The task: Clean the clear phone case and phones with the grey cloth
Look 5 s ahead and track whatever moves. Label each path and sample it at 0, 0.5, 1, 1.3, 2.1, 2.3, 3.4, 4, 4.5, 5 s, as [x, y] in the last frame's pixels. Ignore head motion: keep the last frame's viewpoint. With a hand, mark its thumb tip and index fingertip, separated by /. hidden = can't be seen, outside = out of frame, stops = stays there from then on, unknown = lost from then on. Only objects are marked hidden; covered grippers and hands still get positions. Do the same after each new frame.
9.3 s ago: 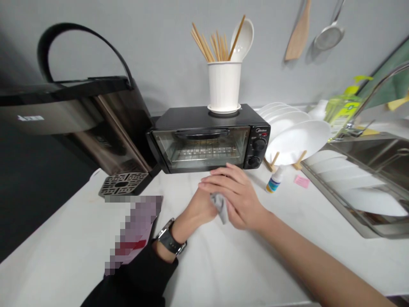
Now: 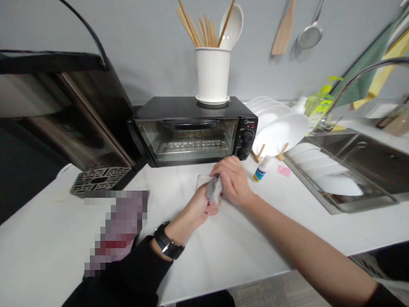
pink smartphone: hidden [223, 187] [230, 174] [221, 195] hidden hidden [210, 164] [209, 178] [213, 190] [211, 189]
grey cloth: [214, 189] [229, 177] [200, 214] [226, 186] [230, 192] [244, 174] [231, 158] [232, 150] [207, 161] [211, 155]
right hand: [222, 176]/[209, 181] [233, 169]/[222, 176] [215, 203]/[207, 196] [240, 169]/[228, 174] [239, 197]/[220, 184] [256, 168]/[240, 184] [231, 151]/[225, 155] [233, 157]/[225, 145] [196, 204]/[203, 156] [194, 201]/[202, 156]

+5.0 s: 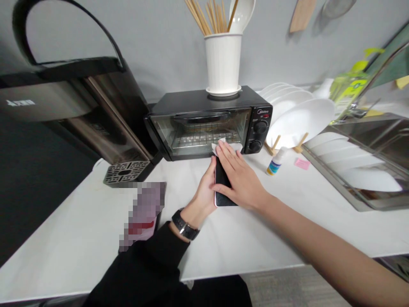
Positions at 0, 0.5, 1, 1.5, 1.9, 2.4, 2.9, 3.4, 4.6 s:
pink smartphone: [224, 181] [222, 178] [216, 174] [206, 161] [220, 173] [217, 173] [220, 173] [223, 176] [201, 164]
grey cloth: [223, 147] [219, 145] [217, 155] [205, 168] [214, 155] [215, 156] [223, 148] [221, 144] [204, 171]
left hand: [213, 157]/[227, 152] [210, 154]/[227, 150] [203, 155]/[221, 151] [192, 151]/[214, 148] [207, 154]/[225, 151] [204, 153]/[225, 151] [207, 151]/[225, 147] [210, 154]/[228, 151] [187, 155]/[214, 152]
right hand: [207, 191]/[214, 148] [208, 194]/[214, 148] [206, 207]/[206, 159] [201, 222]/[195, 171] [205, 214]/[204, 160] [202, 213]/[204, 160] [206, 195]/[215, 150] [212, 187]/[219, 144] [201, 220]/[194, 170]

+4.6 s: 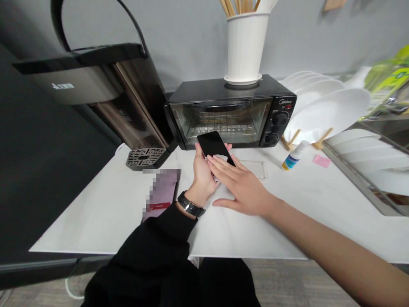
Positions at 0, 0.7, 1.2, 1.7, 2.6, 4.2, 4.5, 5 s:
pink smartphone: [215, 153] [224, 158] [213, 152] [224, 163] [246, 183] [226, 155] [218, 151] [218, 169]
grey cloth: [220, 159] [222, 154] [217, 169] [248, 164] [252, 179] [266, 181] [268, 183] [327, 188]
right hand: [215, 204]/[210, 158] [217, 197]/[212, 155] [216, 208]/[210, 163] [235, 223]/[236, 167] [240, 229]/[242, 175] [279, 199]/[261, 194] [285, 188]/[273, 181] [240, 183]/[234, 150]

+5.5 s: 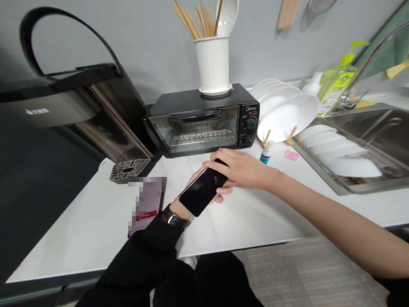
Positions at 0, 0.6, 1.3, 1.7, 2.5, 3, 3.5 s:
pink smartphone: [204, 188] [215, 163] [217, 168] [217, 173] [222, 174] [227, 176] [227, 176]
right hand: [220, 177]/[204, 167] [221, 178]/[220, 163] [232, 186]/[226, 151] [236, 187]/[223, 159] [236, 187]/[222, 158] [236, 187]/[220, 167] [236, 186]/[221, 167]

